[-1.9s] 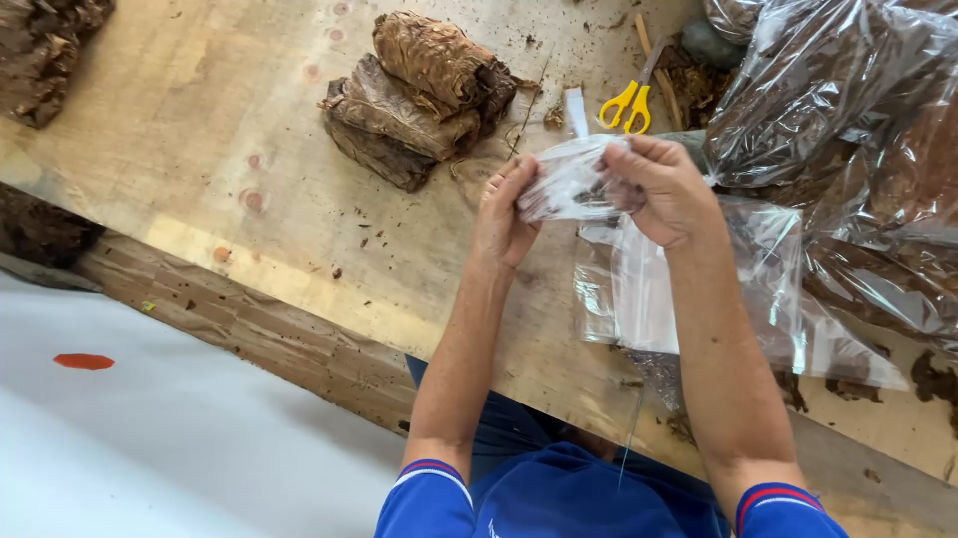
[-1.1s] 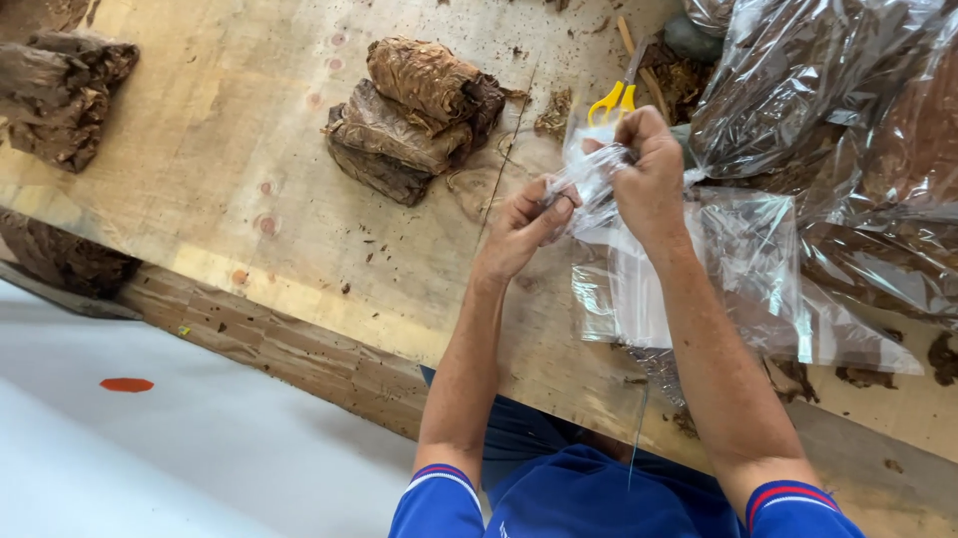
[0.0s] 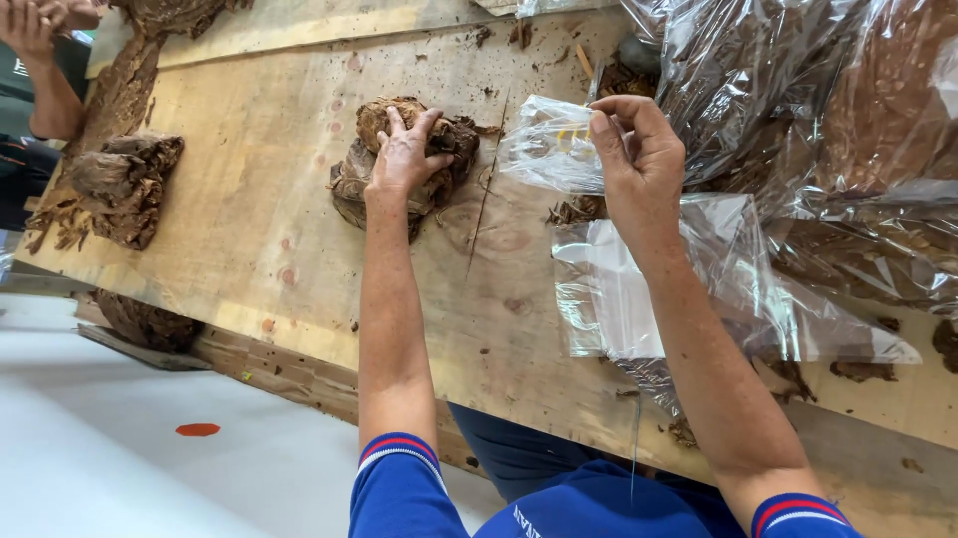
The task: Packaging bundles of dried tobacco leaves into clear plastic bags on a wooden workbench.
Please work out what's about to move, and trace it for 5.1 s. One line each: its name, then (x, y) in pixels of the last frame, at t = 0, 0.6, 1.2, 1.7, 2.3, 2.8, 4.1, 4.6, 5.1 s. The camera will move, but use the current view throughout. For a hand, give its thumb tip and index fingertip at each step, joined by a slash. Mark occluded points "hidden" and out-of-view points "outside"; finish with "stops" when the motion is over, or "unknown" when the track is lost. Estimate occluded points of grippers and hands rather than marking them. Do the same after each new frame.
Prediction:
golden-brown tobacco leaf bundle: (407, 129) (436, 157) (493, 174) (458, 206) (539, 206) (559, 202) (487, 197) (470, 189) (480, 180)
clear plastic bag: (554, 145) (508, 202) (555, 176) (572, 148) (557, 116) (554, 118) (453, 155) (450, 155) (472, 150)
left hand: (451, 160)/(438, 111) (364, 217)/(370, 165) (515, 220)/(484, 169) (465, 245)/(454, 247) (560, 238)/(517, 185) (550, 241)/(541, 184) (471, 196)/(452, 193) (455, 194)/(442, 192) (454, 197)/(465, 207)
right hand: (595, 116)/(592, 114) (494, 205)/(498, 156) (510, 208)/(535, 144) (600, 116)/(612, 108) (520, 180)/(518, 168) (540, 186)/(530, 171) (498, 262)/(510, 251) (501, 269)/(490, 210) (515, 244)/(531, 220)

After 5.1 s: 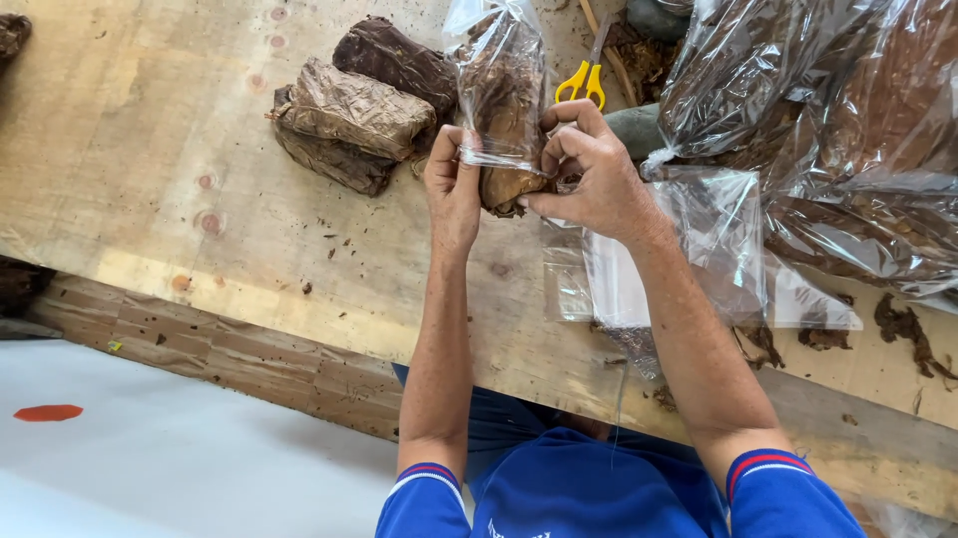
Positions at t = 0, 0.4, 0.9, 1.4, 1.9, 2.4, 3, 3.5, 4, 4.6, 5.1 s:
golden-brown tobacco leaf bundle: (501, 120) (495, 118) (525, 102) (524, 143) (510, 172) (603, 235) (548, 226) (559, 202) (554, 241) (533, 228) (543, 234)
clear plastic bag: (497, 82) (493, 89) (512, 87) (509, 142) (509, 169) (603, 231) (533, 198) (536, 182) (521, 215) (521, 191) (547, 215)
left hand: (471, 136)/(479, 149) (482, 136)/(478, 145) (543, 169)/(531, 174) (601, 209)/(583, 219) (540, 199)/(536, 203) (589, 341)/(553, 163) (530, 195)/(515, 171) (574, 220)/(521, 196) (536, 192)/(522, 183) (514, 239)/(498, 177) (492, 163)/(478, 118)
right hand: (528, 198)/(552, 172) (539, 175)/(556, 173) (577, 134)/(587, 148) (578, 133)/(592, 152) (581, 157)/(599, 158) (632, 126)/(648, 147) (543, 276)/(513, 181) (541, 259)/(533, 165) (533, 287)/(511, 226) (529, 268)/(509, 163) (548, 131)/(551, 146)

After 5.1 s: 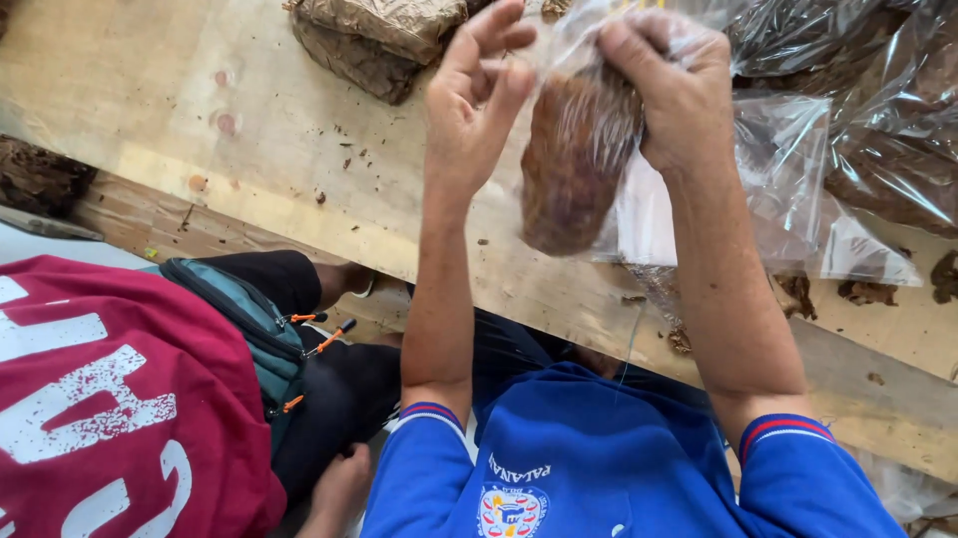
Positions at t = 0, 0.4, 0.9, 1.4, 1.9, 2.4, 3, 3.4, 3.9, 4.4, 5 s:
golden-brown tobacco leaf bundle: (576, 157) (555, 141) (499, 154) (505, 153) (505, 159) (505, 159) (552, 199) (614, 201) (592, 238) (591, 148) (682, 271)
clear plastic bag: (584, 134) (567, 126) (514, 144) (519, 145) (516, 149) (518, 150) (560, 186) (625, 183) (593, 211) (586, 121) (673, 257)
left hand: (527, 63)/(517, 8) (538, 160)/(527, 125) (547, 159)/(538, 103) (552, 161)/(543, 108) (553, 163)/(545, 112) (550, 163)/(540, 111) (619, 160)/(591, 131) (675, 125)/(681, 80) (598, 47)/(600, 22) (488, 101)/(509, 92) (613, 182)/(614, 168)
right hand: (597, 30)/(599, 49) (638, 9)/(629, 12) (580, 76)/(573, 78) (601, 50)/(574, 63) (580, 82)/(576, 81) (601, 86)/(594, 88) (620, 86)/(586, 60) (600, 205)/(579, 27) (533, 201)/(546, 180) (637, 87)/(636, 69) (678, 197)/(654, 200)

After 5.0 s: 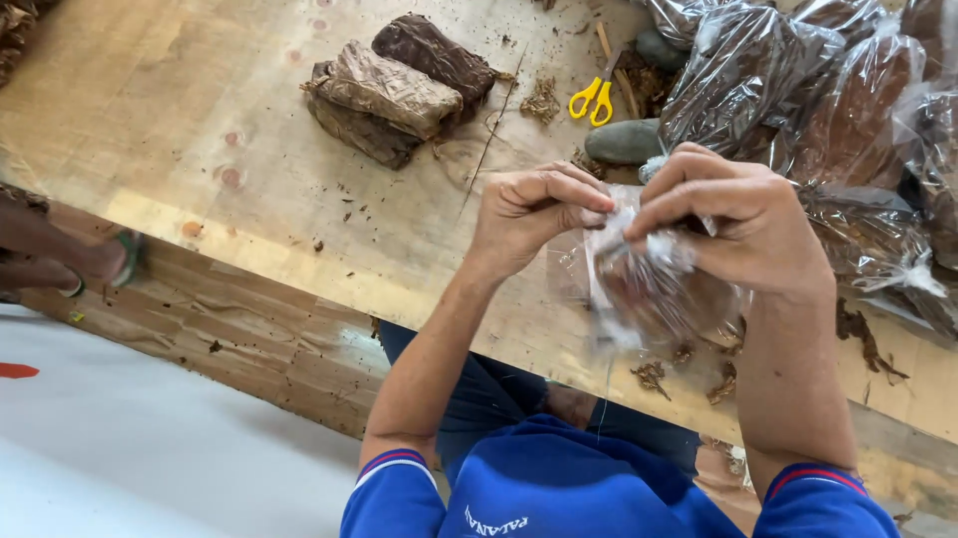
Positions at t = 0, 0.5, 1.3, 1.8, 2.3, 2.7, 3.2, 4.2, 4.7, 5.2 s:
golden-brown tobacco leaf bundle: (659, 287) (523, 248) (577, 214) (567, 225) (547, 237) (554, 235) (593, 271) (733, 108) (793, 37) (793, 37)
clear plastic bag: (651, 276) (537, 235) (597, 204) (580, 214) (563, 220) (558, 232) (589, 262) (729, 106) (792, 37) (792, 37)
clear plastic bag: (704, 239) (704, 239) (704, 239) (704, 239) (704, 239) (704, 239) (704, 239) (695, 238) (688, 256) (794, 214)
left hand: (604, 219)/(605, 208) (607, 226)/(601, 209) (556, 216)/(560, 209) (553, 214)/(570, 196) (533, 224)/(539, 202) (515, 210)/(515, 200) (487, 198)/(485, 183) unknown
right hand: (651, 233)/(634, 233) (614, 198)/(610, 180) (567, 212)/(566, 208) (577, 205)/(567, 202) (549, 204)/(551, 207) (523, 197)/(508, 177) (516, 222)/(512, 204) (666, 280)/(671, 236) (687, 278)/(689, 262) (809, 214)/(812, 207)

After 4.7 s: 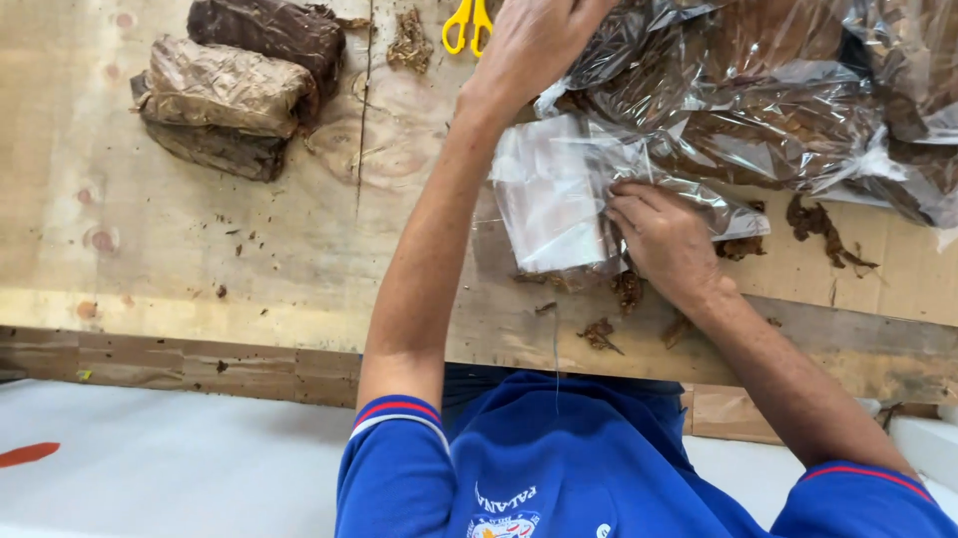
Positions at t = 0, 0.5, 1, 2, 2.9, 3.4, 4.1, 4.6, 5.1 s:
clear plastic bag: (614, 187) (694, 129) (579, 64) (510, 203) (485, 161) (473, 178) (487, 132) (481, 130) (469, 112)
tan-brown tobacco leaf bundle: (225, 87) (225, 87) (225, 87) (225, 87) (225, 87) (225, 87) (225, 87) (225, 87) (216, 70)
left hand: outside/(569, 4) (505, 135)/(492, 93) (406, 98)/(487, 105) (433, 121)/(434, 118) (498, 163)/(478, 117) (460, 115)/(459, 110) (451, 101)/(464, 95) (454, 117)/(452, 126) (336, 75)/(281, 45)
right hand: (613, 216)/(612, 197) (716, 126)/(717, 118) (568, 90)/(549, 84) (558, 83)/(478, 128) (501, 129)/(514, 128) (530, 95)/(519, 107) (506, 120)/(520, 131) (512, 139)/(491, 74) (503, 146)/(488, 84)

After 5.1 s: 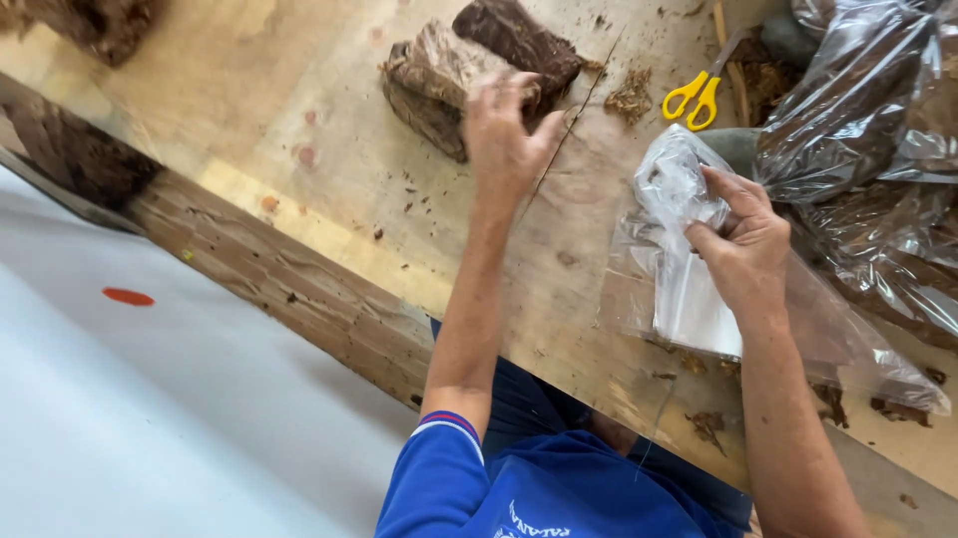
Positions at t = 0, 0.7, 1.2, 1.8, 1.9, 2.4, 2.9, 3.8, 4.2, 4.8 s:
clear plastic bag: (677, 187) (723, 184) (640, 236) (666, 203) (652, 203) (689, 198) (638, 189) (568, 187) (568, 202) (630, 198)
tan-brown tobacco leaf bundle: (457, 70) (445, 54) (530, 185) (598, 273) (585, 284) (588, 293) (572, 293) (529, 290) (544, 271) (584, 291)
left hand: (561, 112)/(532, 74) (402, 53)/(411, 38) (425, 224)/(450, 198) (536, 372)/(546, 264) (569, 345)/(566, 248) (579, 289)/(595, 228) (575, 289)/(557, 198) (538, 290)/(512, 219) (551, 269)/(480, 202) (592, 292)/(532, 214)
right hand: (691, 226)/(704, 170) (736, 206)/(775, 154) (646, 261)/(641, 192) (661, 270)/(648, 183) (653, 275)/(634, 193) (659, 276)/(624, 208) (614, 266)/(570, 253) (604, 275)/(608, 260) (549, 304)/(559, 296) (584, 257)/(569, 237)

